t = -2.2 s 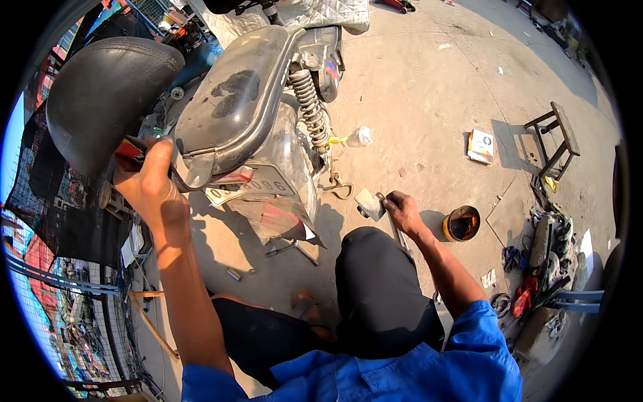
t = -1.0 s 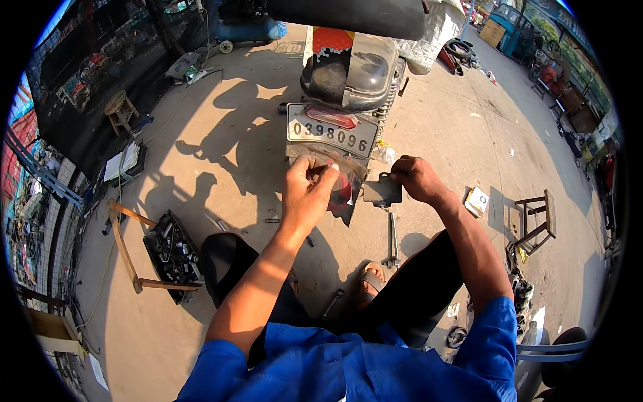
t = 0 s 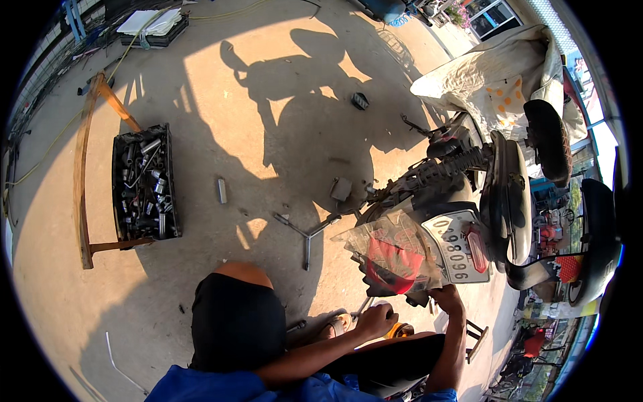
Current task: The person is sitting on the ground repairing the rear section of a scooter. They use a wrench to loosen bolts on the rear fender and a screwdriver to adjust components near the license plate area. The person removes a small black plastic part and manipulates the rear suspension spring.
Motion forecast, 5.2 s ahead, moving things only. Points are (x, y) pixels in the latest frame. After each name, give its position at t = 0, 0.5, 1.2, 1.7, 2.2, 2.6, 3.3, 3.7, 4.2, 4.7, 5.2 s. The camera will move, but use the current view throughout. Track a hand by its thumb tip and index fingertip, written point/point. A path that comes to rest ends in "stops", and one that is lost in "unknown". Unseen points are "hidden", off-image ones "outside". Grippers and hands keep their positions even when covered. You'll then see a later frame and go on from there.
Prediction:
small dusty black plastic cover: (418, 297) hidden hidden hidden hidden hidden hidden hidden (437, 286) (419, 293) (412, 310)
left hand: (397, 315)/(389, 314) (393, 316)/(384, 317) (345, 207)/(348, 215) (398, 204)/(389, 212) (400, 208)/(393, 215) (393, 208)/(388, 218) (399, 203)/(389, 212) (388, 193)/(382, 204) (376, 159)/(376, 177) (449, 275)/(426, 299) (409, 296)/(397, 295)
right hand: (429, 291)/(430, 285) (435, 295)/(438, 284) (438, 280)/(441, 269) (436, 278)/(439, 267) (438, 277)/(441, 267) (439, 275)/(442, 264) (441, 273)/(444, 261) (445, 279)/(448, 261) (441, 287)/(440, 290) (431, 296)/(432, 296) (425, 309)/(426, 306)

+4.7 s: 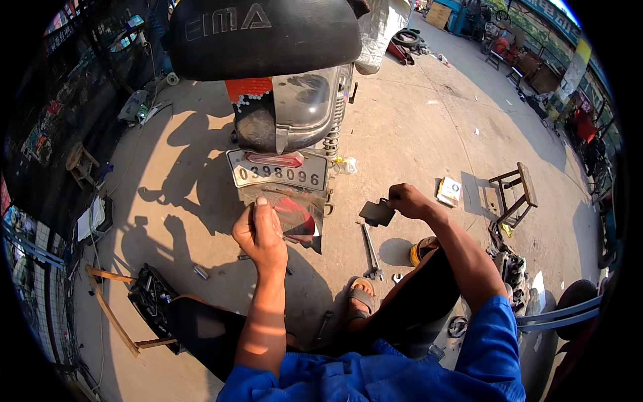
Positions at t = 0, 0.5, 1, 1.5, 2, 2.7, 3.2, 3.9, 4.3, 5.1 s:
small dusty black plastic cover: (377, 213) (376, 232) (379, 230) (373, 210) (370, 206) (357, 198) (354, 196) (350, 198) (359, 199) (366, 206)
left hand: (263, 199)/(270, 230) (357, 226)/(350, 233) (365, 228)/(366, 233) (359, 215)/(359, 218) (359, 212)/(361, 214) (353, 199)/(356, 200) (351, 197)/(352, 197) (350, 192)/(350, 194) (356, 199)/(358, 198) (359, 209)/(363, 210)
right hand: (390, 205)/(393, 203) (387, 220)/(389, 217) (383, 218)/(386, 215) (397, 193)/(390, 189) (388, 190)/(387, 190) (361, 184)/(361, 180) (358, 181)/(357, 177) (349, 180)/(352, 176) (357, 184)/(361, 180) (374, 193)/(378, 188)

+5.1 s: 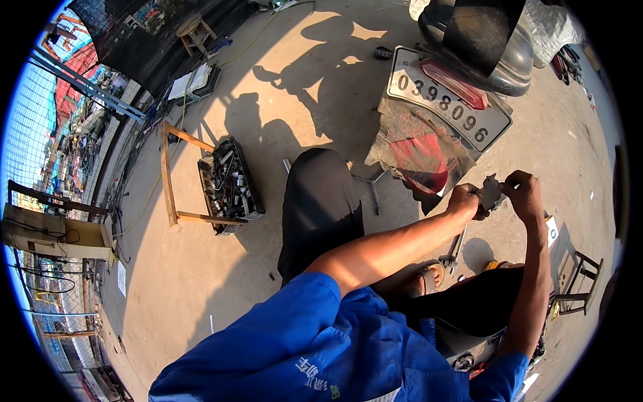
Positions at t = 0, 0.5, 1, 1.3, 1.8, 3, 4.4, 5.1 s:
small dusty black plastic cover: (489, 194) (481, 194) (470, 182) (469, 182) (470, 186) (471, 183) (480, 186) (476, 180)
left hand: (481, 192)/(484, 196) (469, 196)/(471, 198) (458, 185)/(460, 185) (458, 182)/(460, 184) (459, 184)/(459, 184) (460, 184)/(460, 185) (467, 187)/(469, 190) (464, 182)/(463, 182)
right hand: (505, 187)/(510, 185) (577, 217)/(573, 221) (465, 339)/(462, 342) (430, 330)/(430, 332) (449, 360)/(444, 361) (395, 382)/(396, 385) (401, 385)/(399, 393) (512, 349)/(507, 341)

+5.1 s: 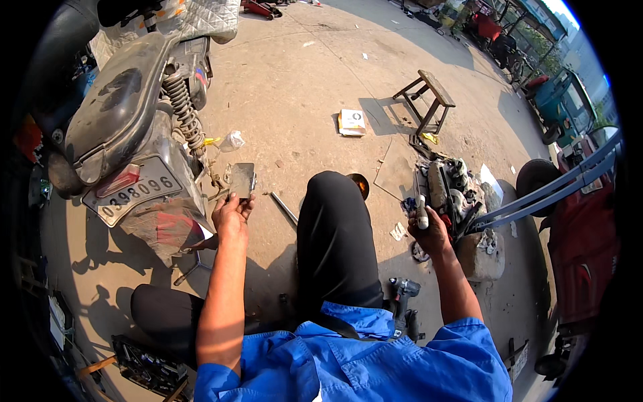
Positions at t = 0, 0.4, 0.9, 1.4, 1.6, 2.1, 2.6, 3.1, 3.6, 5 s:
small dusty black plastic cover: (241, 180) (242, 181) (245, 182) (245, 180) (249, 172) (243, 158) (239, 156) (240, 156) (240, 157) (224, 164)
long screwdriver with white and dark handle: (421, 206) (429, 179) (368, 120) (286, 93) (288, 102) (294, 115) (281, 132) (278, 132) (276, 133) (260, 143)
left hand: (235, 193)/(236, 193) (234, 194)/(238, 190) (237, 196)/(240, 194) (238, 192)/(241, 192) (243, 184)/(246, 184) (240, 170)/(242, 169) (238, 169)/(239, 168) (239, 168)/(240, 167) (238, 169)/(239, 169) (226, 173)/(226, 174)
right hand: (429, 207)/(417, 209) (439, 178)/(424, 172) (385, 130)/(378, 133) (307, 96)/(306, 100) (310, 99)/(310, 106) (327, 105)/(323, 112) (313, 112)/(312, 121) (310, 111)/(308, 121) (308, 113)/(307, 122) (283, 128)/(287, 132)

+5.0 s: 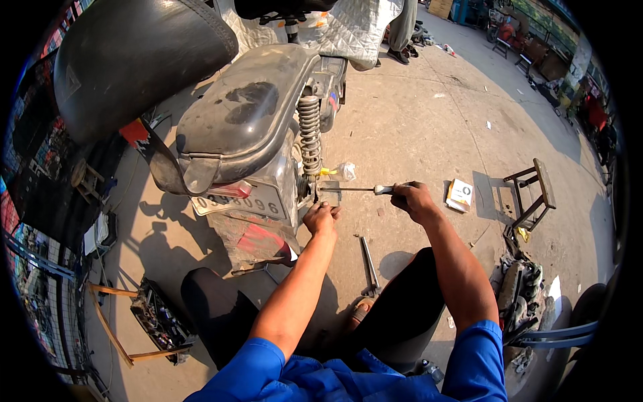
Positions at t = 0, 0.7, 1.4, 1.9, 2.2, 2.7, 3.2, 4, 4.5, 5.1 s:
left hand: (327, 203)/(327, 204) (323, 203)/(325, 205) (305, 198)/(306, 198) (303, 197)/(307, 198) (308, 196)/(311, 197) (303, 197)/(306, 198) (303, 197)/(310, 199) (305, 197)/(311, 198) (299, 200)/(303, 201) (300, 199)/(306, 200)
right hand: (395, 184)/(398, 189) (395, 193)/(395, 195) (394, 207)/(394, 204) (395, 201)/(395, 198) (397, 200)/(398, 200) (392, 206)/(392, 203) (393, 196)/(392, 199) (394, 192)/(395, 193) (393, 194)/(394, 196) (392, 188)/(393, 195)

